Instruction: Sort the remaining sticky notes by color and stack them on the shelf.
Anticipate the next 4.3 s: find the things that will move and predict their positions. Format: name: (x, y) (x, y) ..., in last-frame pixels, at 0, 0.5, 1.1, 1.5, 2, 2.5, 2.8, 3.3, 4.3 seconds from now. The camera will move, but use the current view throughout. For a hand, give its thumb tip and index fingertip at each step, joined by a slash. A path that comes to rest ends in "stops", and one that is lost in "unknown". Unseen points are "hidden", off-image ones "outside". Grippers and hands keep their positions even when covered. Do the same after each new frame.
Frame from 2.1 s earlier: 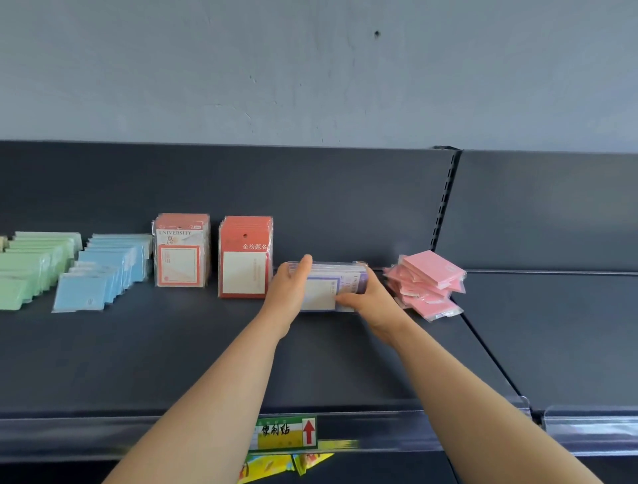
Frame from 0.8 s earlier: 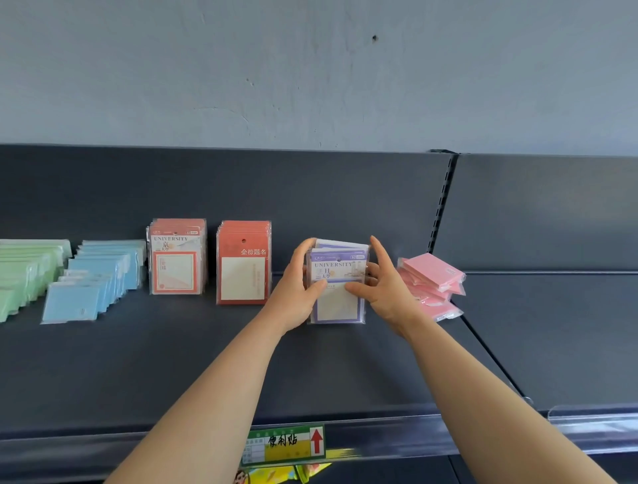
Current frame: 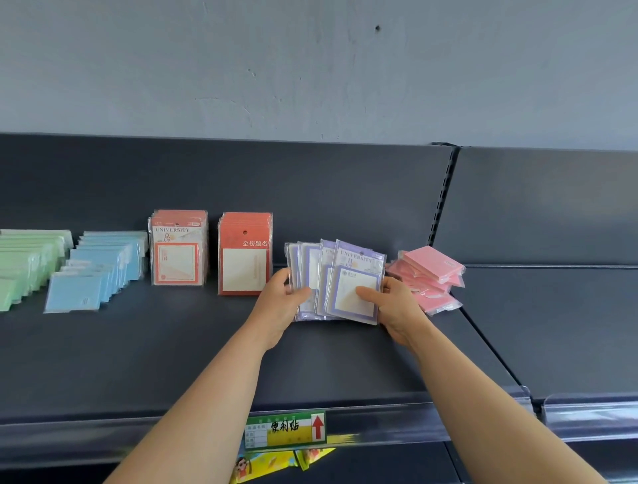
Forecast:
stack of purple sticky note packs: (336, 282) (331, 284) (329, 268) (336, 277) (344, 277) (337, 283) (344, 268) (338, 274) (335, 274)
left hand: (311, 290)/(311, 272) (306, 288)/(297, 268) (294, 269)/(290, 258) (304, 263)/(303, 260) (299, 260)/(307, 274) (301, 298)/(306, 277) (306, 278)/(307, 272) (303, 259)/(314, 266) (324, 294)/(312, 257)
right hand: (356, 290)/(361, 282) (359, 292)/(357, 279) (363, 272)/(358, 262) (363, 275)/(361, 265) (375, 274)/(370, 261) (354, 272)/(352, 260) (365, 268)/(361, 257) (357, 270)/(354, 258) (350, 299)/(349, 261)

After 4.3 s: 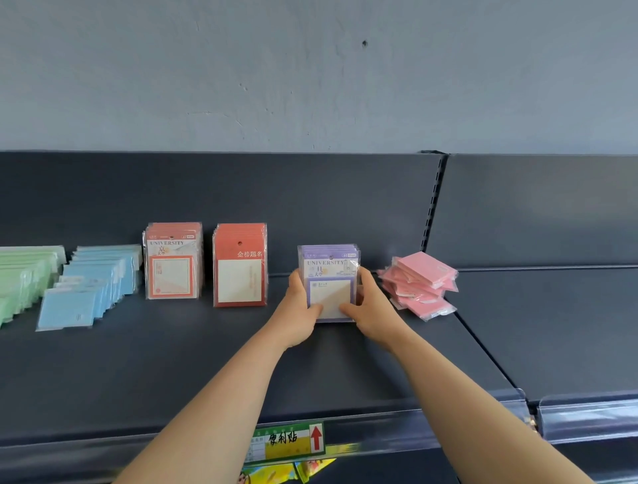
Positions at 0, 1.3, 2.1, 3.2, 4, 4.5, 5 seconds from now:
stack of purple sticky note packs: (330, 282) (321, 260) (335, 254) stops
pink sticky note pack with round sticker: (427, 268) (427, 268) (427, 268) (412, 290) (374, 353) (341, 359) (341, 359)
left hand: (320, 302)/(307, 266) (316, 280)/(299, 262) (392, 271)/(374, 274) (400, 290)/(393, 284) (404, 321)/(368, 299) (379, 291)/(359, 300) (360, 275)/(361, 284)
right hand: (345, 307)/(344, 269) (325, 281)/(333, 267) (440, 266)/(458, 254) (424, 276)/(411, 282) (416, 329)/(423, 326) (428, 307)/(418, 296) (432, 303)/(421, 291)

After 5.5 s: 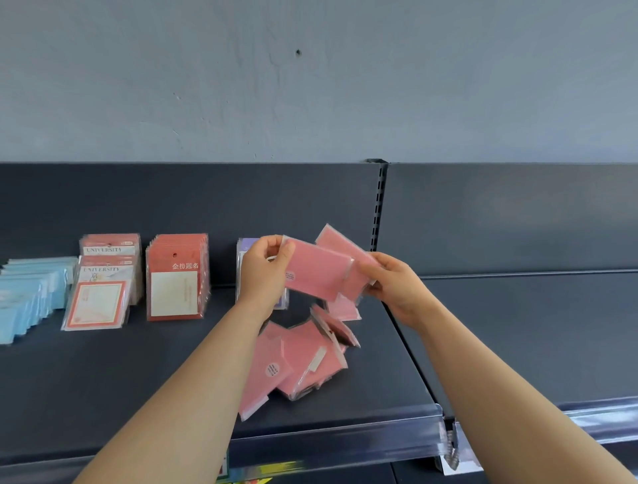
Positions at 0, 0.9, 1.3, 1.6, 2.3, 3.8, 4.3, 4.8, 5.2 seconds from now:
wide pink sticky note pack: (316, 269) (270, 281) (254, 302) (250, 319) (276, 313) hidden hidden hidden hidden
pink sticky note pack: (312, 354) (312, 354) (312, 354) (305, 348) (329, 295) (249, 321) (229, 305) hidden hidden
wide pink sticky note pack: hidden hidden hidden hidden hidden (301, 364) (319, 296) (298, 310) (282, 281)
left hand: (287, 240)/(288, 240) (235, 262)/(242, 271) (212, 288)/(229, 290) (207, 305)/(222, 305) (254, 295)/(269, 293) (231, 318)/(221, 307) (208, 307)/(199, 296) (267, 292)/(272, 286) (262, 274)/(256, 267)
right hand: (359, 264)/(350, 262) (322, 339)/(321, 323) (336, 345)/(344, 344) (325, 358)/(332, 357) (336, 324)/(347, 302) (295, 364)/(310, 354) (345, 304)/(342, 307) (319, 297)/(324, 291) (372, 300)/(363, 290)

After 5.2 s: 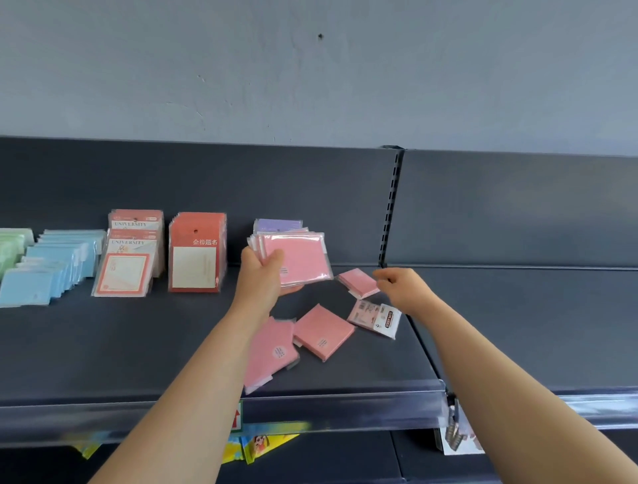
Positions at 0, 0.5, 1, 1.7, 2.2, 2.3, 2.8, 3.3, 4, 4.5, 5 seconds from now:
wide pink sticky note pack: (297, 258) (326, 244) (366, 250) (350, 251) (348, 251) (348, 251) (349, 250) (352, 233) stops
square pink sticky note pack: (323, 331) (323, 331) (323, 331) (323, 331) (323, 331) (323, 331) (323, 331) (323, 331) (323, 331) (332, 312) (326, 281)
pink sticky note pack with round sticker: (270, 353) (270, 353) (270, 353) (270, 353) (270, 353) (270, 353) (270, 353) (270, 353) (266, 349) (256, 329) (297, 280)
left hand: (278, 251)/(273, 245) (307, 239)/(301, 235) (343, 250)/(339, 237) (326, 265)/(320, 253) (332, 260)/(320, 255) (334, 261)/(320, 254) (331, 265)/(320, 253) (336, 251)/(317, 233) (279, 363)/(251, 301) (256, 334)/(254, 287) (295, 259)/(294, 244)
right hand: (383, 282)/(374, 273) (367, 301)/(354, 296) (377, 263)/(376, 243) (368, 267)/(363, 260) (360, 269)/(364, 253) (359, 269)/(364, 254) (357, 273)/(365, 255) (363, 266)/(381, 244) (321, 344)/(308, 304) (328, 299)/(329, 295) (329, 287)/(329, 265)

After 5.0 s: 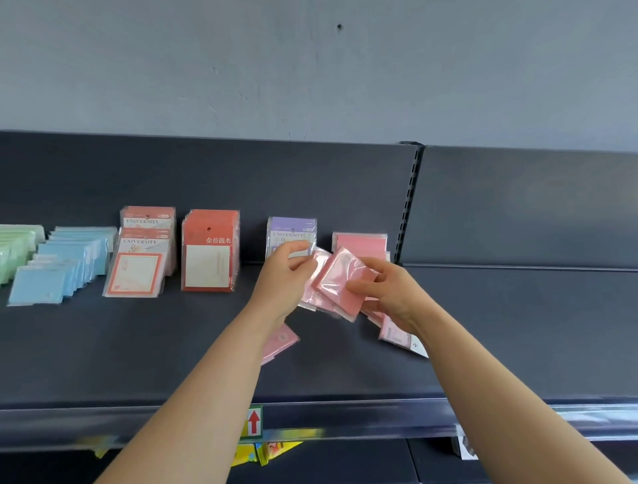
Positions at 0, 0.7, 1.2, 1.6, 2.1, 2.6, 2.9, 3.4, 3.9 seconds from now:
square pink sticky note pack: (345, 282) (392, 260) (361, 256) (360, 264) (367, 279) (364, 264) (360, 267) stops
pink sticky note pack with round sticker: (315, 280) (339, 253) (329, 253) (329, 256) (340, 266) (337, 257) hidden hidden hidden
left hand: (314, 259)/(312, 244) (329, 242)/(334, 235) (344, 253)/(338, 239) (338, 263)/(341, 246) (356, 275)/(340, 262) (353, 269)/(339, 243) (350, 274)/(333, 253) stops
right hand: (348, 288)/(347, 265) (395, 252)/(404, 240) (383, 258)/(386, 252) (380, 279)/(385, 272) (376, 277)/(378, 275) (370, 265)/(382, 249) (372, 274)/(389, 253) (375, 278)/(383, 271) (376, 277)/(385, 262)

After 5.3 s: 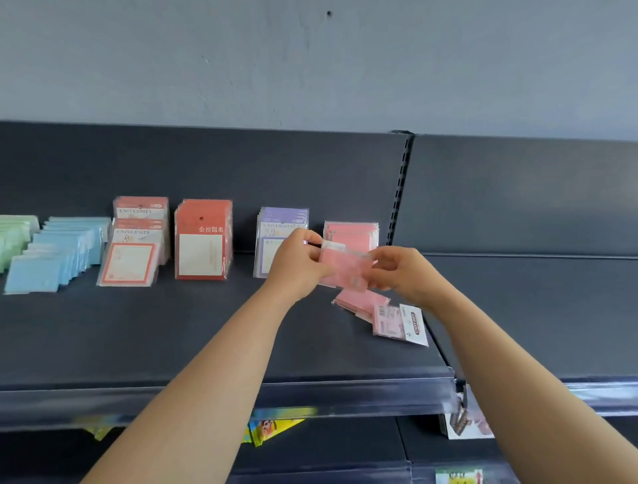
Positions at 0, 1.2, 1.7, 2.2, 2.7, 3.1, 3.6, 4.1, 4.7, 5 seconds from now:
small pink sticky note pack: (344, 266) (351, 273) (364, 280) (371, 284) (367, 277) (358, 266) (357, 263) (357, 261) (342, 261) (342, 261)
small pink sticky note pack: (360, 301) (362, 287) hidden hidden hidden hidden hidden hidden hidden hidden
small pink sticky note pack with white label: (400, 323) (403, 290) (373, 302) hidden hidden hidden hidden hidden hidden hidden
left hand: (332, 269)/(323, 245) (345, 277)/(345, 261) (374, 286)/(350, 259) (353, 295)/(344, 258) (347, 283)/(343, 258) (339, 271)/(336, 249) (344, 270)/(335, 262) (347, 271)/(335, 261) (303, 266)/(295, 258) (233, 264)/(222, 251)
right hand: (362, 273)/(361, 269) (410, 275)/(408, 270) (375, 288)/(381, 259) (381, 295)/(370, 277) (380, 289)/(378, 272) (368, 272)/(370, 260) (361, 275)/(368, 270) (357, 278)/(364, 262) (330, 271)/(352, 230) (268, 275)/(284, 235)

